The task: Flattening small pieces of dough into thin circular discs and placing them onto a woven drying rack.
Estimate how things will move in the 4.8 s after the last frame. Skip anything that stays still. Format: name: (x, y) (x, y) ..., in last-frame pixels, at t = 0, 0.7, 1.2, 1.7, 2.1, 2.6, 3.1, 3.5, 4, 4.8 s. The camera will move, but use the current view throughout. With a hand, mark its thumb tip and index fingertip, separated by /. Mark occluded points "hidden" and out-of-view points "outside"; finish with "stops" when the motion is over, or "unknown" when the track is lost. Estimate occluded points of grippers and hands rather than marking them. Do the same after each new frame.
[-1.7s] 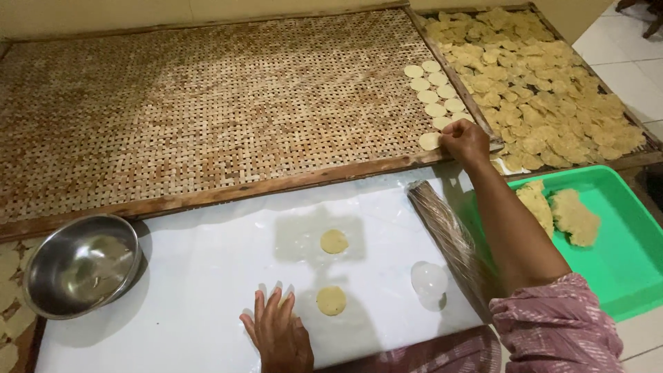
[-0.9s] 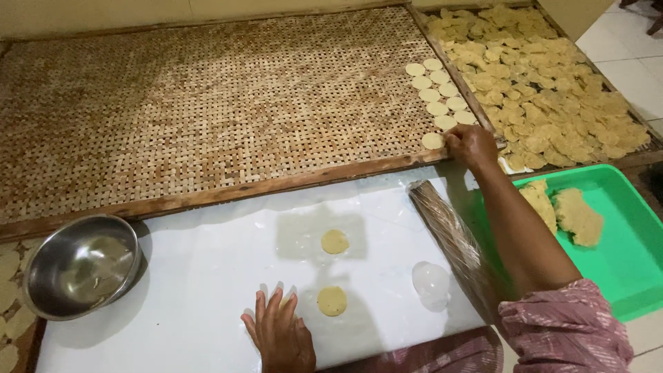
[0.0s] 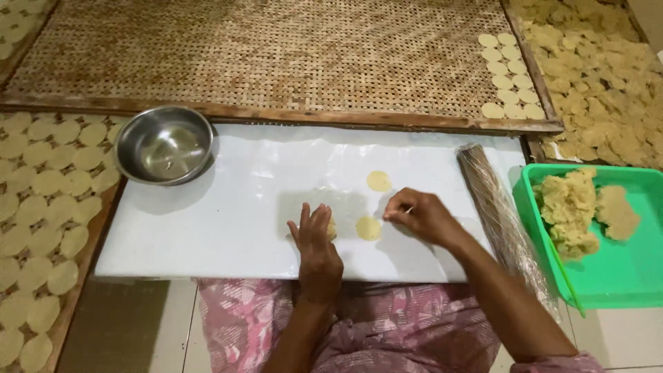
thin round dough disc: (368, 228) (366, 228) (366, 227) (375, 227) (383, 224) (418, 179) (471, 95) (482, 103) (488, 103) (491, 103)
left hand: (323, 242)/(326, 210) (325, 243)/(331, 211) (326, 243)/(333, 212) (353, 224)/(356, 200) (363, 225)/(369, 205) (346, 219)/(347, 199) unknown
right hand: (389, 216)/(393, 216) (376, 230)/(376, 224) (378, 231)/(378, 223) (388, 215)/(381, 217) (403, 205)/(387, 203) (431, 175)/(425, 164) (483, 89)/(482, 85) (493, 102)/(495, 97) (498, 105)/(501, 96) (498, 102)/(502, 97)

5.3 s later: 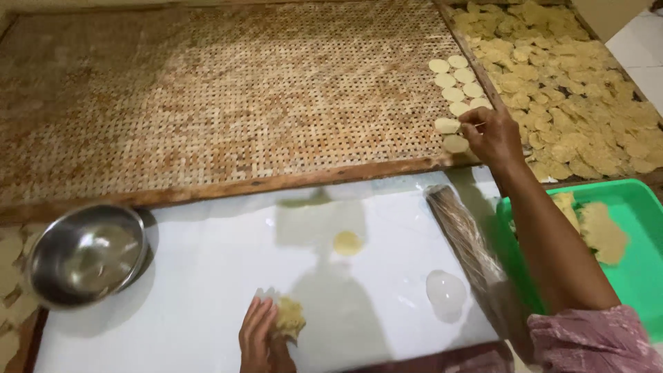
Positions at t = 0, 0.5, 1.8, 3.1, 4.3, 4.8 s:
thin round dough disc: (347, 243) (343, 249) (333, 310) (367, 243) (434, 110) (434, 110)
left hand: (275, 327)/(274, 309) (274, 328)/(279, 302) (302, 309)/(310, 271) (334, 278)/(330, 245) unknown
right hand: (467, 126)/(464, 119) (352, 245)/(363, 239) (354, 284)/(342, 278) (377, 230)/(368, 220) (446, 107)/(450, 104) (445, 108)/(448, 104)

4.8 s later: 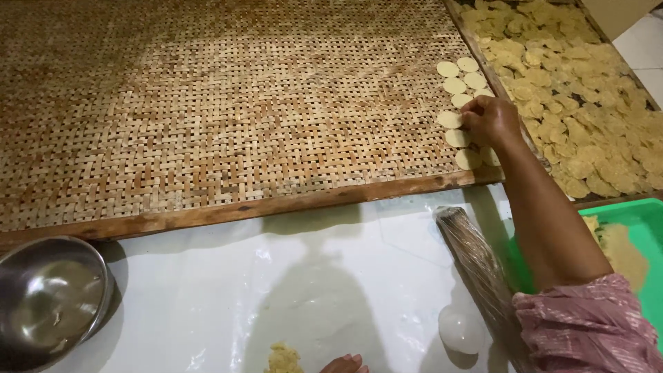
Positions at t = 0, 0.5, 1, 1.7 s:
right hand: (462, 117)/(464, 113) (470, 121)/(468, 116) (466, 219)/(455, 206) (440, 294)/(426, 264)

